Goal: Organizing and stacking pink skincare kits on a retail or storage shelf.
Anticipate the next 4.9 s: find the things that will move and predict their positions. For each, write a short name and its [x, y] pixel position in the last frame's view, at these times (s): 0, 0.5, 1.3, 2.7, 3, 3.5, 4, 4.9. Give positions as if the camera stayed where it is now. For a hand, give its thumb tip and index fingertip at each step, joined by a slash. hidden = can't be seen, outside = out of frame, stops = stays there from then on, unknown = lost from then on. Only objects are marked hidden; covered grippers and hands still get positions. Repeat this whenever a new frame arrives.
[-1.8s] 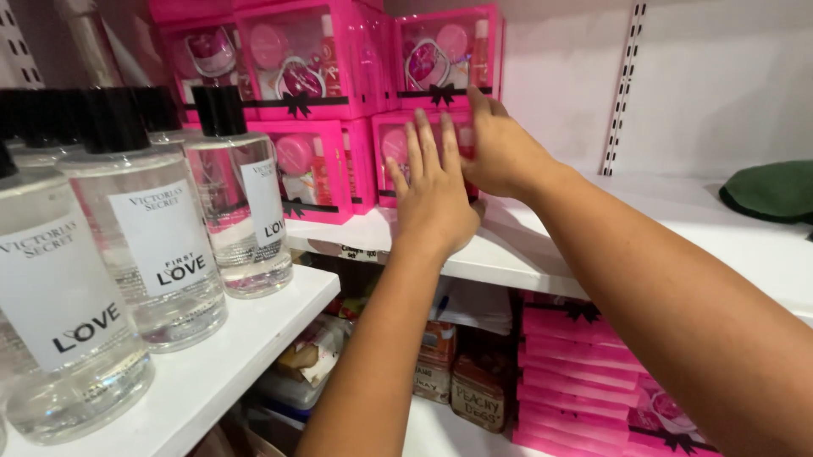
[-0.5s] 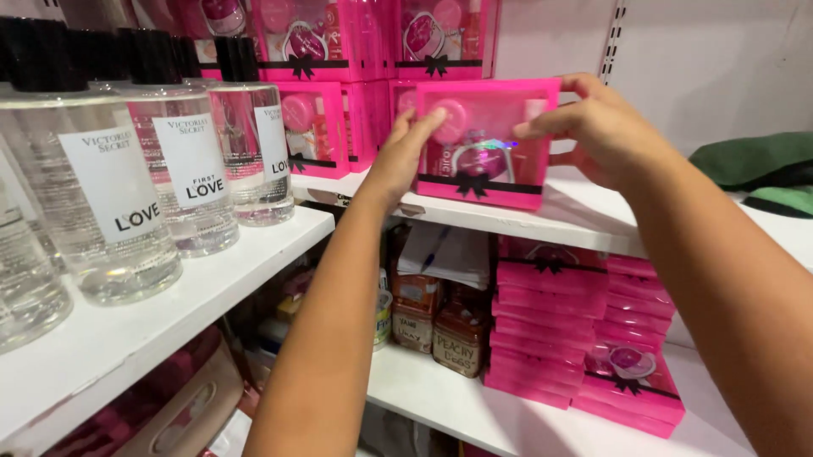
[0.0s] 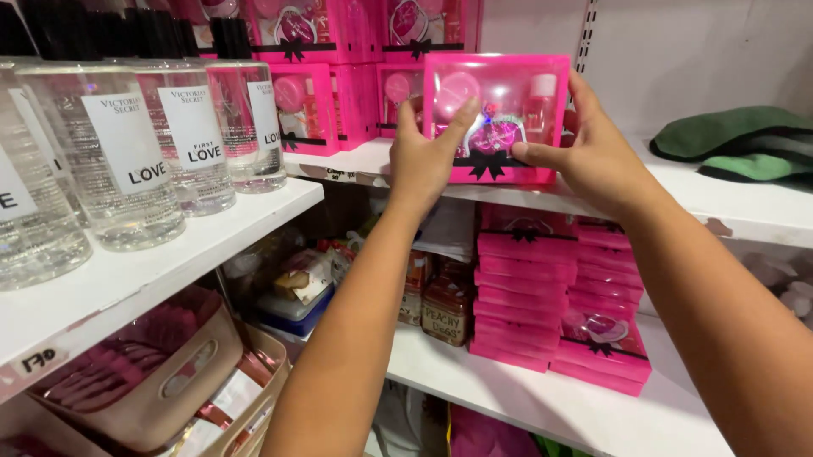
first bunch of pink skincare kits: [495, 121] [508, 182] [579, 353] [625, 370] [617, 368] [610, 358] [612, 359] [624, 341]
left hand: [473, 106]/[433, 94] [468, 189]/[433, 160] [551, 353]/[520, 326] [603, 397]/[577, 354] [585, 400]/[583, 359] [578, 409]/[596, 366] [583, 412]/[592, 366] [512, 261]/[504, 214]
right hand: [518, 146]/[551, 66] [577, 214]/[627, 153] [630, 387]/[674, 348] [657, 389]/[684, 357] [621, 411]/[654, 361] [608, 394]/[645, 356] [605, 395]/[643, 357] [537, 284]/[551, 236]

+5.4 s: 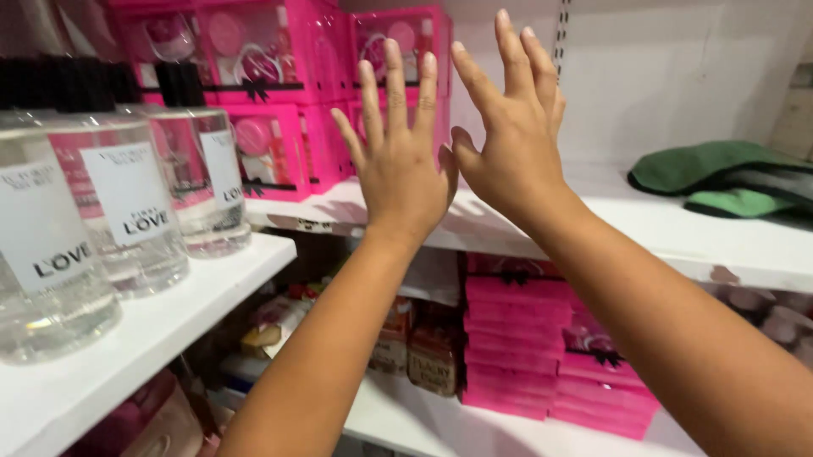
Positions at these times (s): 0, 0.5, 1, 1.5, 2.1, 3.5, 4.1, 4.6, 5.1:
second bunch of pink skincare kits: [399, 53] [399, 53] [383, 59] [387, 57] [390, 58] [426, 108] [439, 212] [472, 341] [552, 415]
left hand: [447, 141]/[426, 55] [429, 93]/[401, 24] [424, 132]/[406, 48] [414, 140]/[387, 57] [415, 134]/[381, 80] [350, 140]/[361, 126] [385, 232]/[366, 192] [410, 370]/[370, 311] [491, 434]/[452, 370]
right hand: [461, 141]/[454, 55] [421, 87]/[430, 33] [408, 88]/[449, 42] [405, 78]/[431, 65] [406, 78]/[427, 65] [467, 106]/[459, 108] [523, 227]/[551, 147] [546, 386]/[595, 314] outside/[667, 400]

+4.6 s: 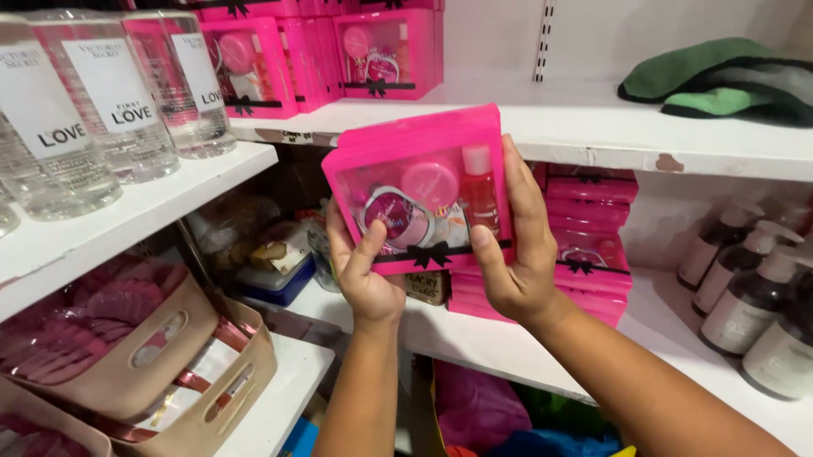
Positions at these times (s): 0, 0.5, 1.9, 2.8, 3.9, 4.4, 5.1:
second bunch of pink skincare kits: [422, 193] [527, 276] [622, 276] [629, 279] [605, 256] [642, 225] [642, 225]
left hand: [377, 225]/[346, 184] [448, 282]/[423, 241] [577, 294]/[553, 256] [564, 308]/[596, 264] [579, 321]/[571, 273] [561, 310]/[557, 261] [474, 100]/[449, 13]
right hand: [479, 225]/[511, 155] [543, 291]/[578, 236] [650, 254]/[644, 239] [633, 276]/[672, 248] [598, 294]/[596, 262] [583, 303]/[585, 269] [517, 113]/[528, 21]

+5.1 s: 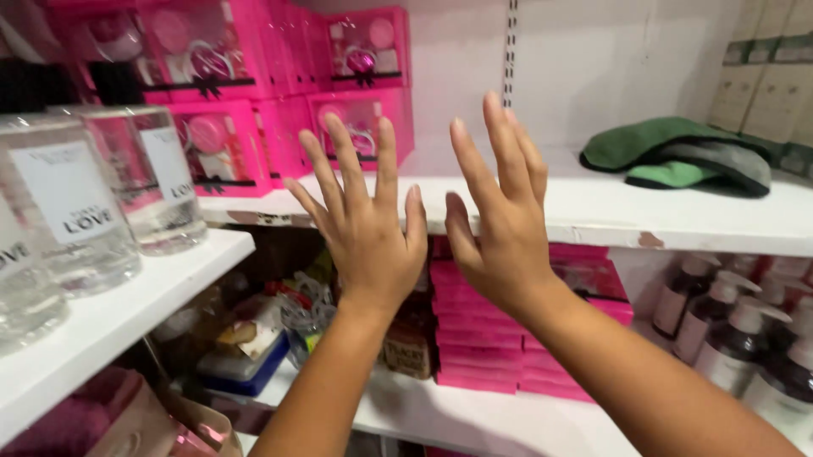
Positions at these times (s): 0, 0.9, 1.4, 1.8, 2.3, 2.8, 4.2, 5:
third bunch of pink skincare kits: [358, 129] [358, 129] [347, 139] [338, 145] [357, 150] [390, 168] [590, 406] [642, 427]
left hand: [417, 189]/[386, 122] [366, 153]/[315, 71] [367, 153]/[307, 102] [349, 138]/[314, 108] [329, 128]/[294, 118] [323, 161]/[311, 132] [549, 404]/[527, 385] outside/[570, 400]
right hand: [456, 201]/[453, 132] [357, 128]/[365, 75] [361, 139]/[371, 89] [355, 140]/[360, 92] [358, 144]/[373, 91] [425, 151]/[450, 106] [667, 432]/[667, 391] [710, 416]/[683, 392]

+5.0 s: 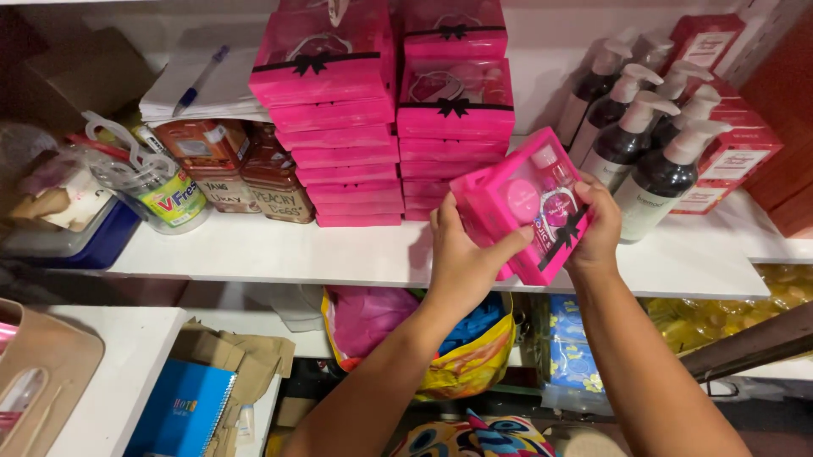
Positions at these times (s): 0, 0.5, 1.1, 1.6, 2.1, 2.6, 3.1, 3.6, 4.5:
third bunch of pink skincare kits: [527, 209] [550, 156] [519, 52] [505, 59] [494, 32] outside outside outside outside
left hand: [527, 234]/[455, 188] [555, 223]/[469, 147] [486, 61]/[441, 29] [474, 70]/[469, 23] unknown
right hand: [586, 187]/[569, 169] [621, 149]/[610, 133] [582, 28]/[572, 28] [559, 38]/[549, 24] unknown

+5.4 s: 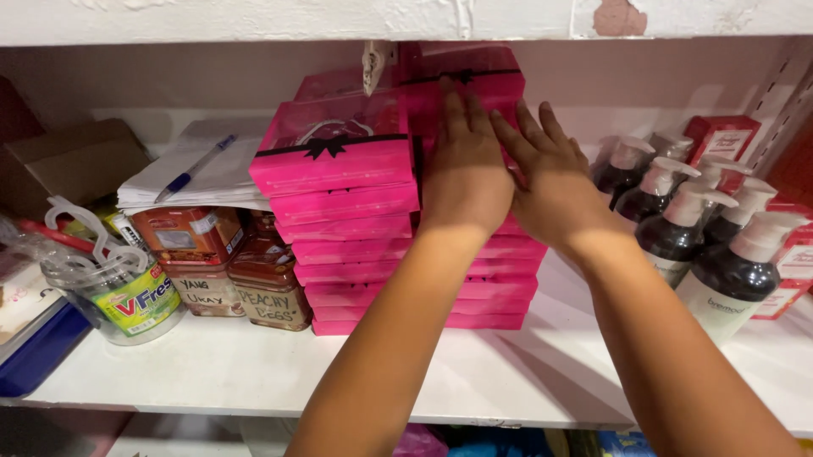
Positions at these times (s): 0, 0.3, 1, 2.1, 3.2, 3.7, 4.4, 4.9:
third bunch of pink skincare kits: [462, 79] [459, 90] [459, 137] [471, 132] [495, 177] [481, 182] [486, 208] [465, 262]
pink skincare kit with black bow: [334, 142] [334, 142] [274, 184] [312, 149] [334, 159] [341, 151] [339, 171] [329, 286]
left hand: [502, 164]/[464, 93] [480, 217]/[481, 146] [416, 227]/[382, 192] [313, 138]/[296, 119] [293, 167]/[245, 176] [291, 138]/[254, 167] [273, 179]/[286, 181] [259, 306]/[268, 261]
right hand: [499, 176]/[495, 113] [505, 231]/[511, 159] [444, 222]/[480, 153] [469, 174]/[559, 110] [554, 187]/[561, 139] [543, 184]/[543, 161] [527, 217]/[560, 160] [516, 258]/[511, 225]

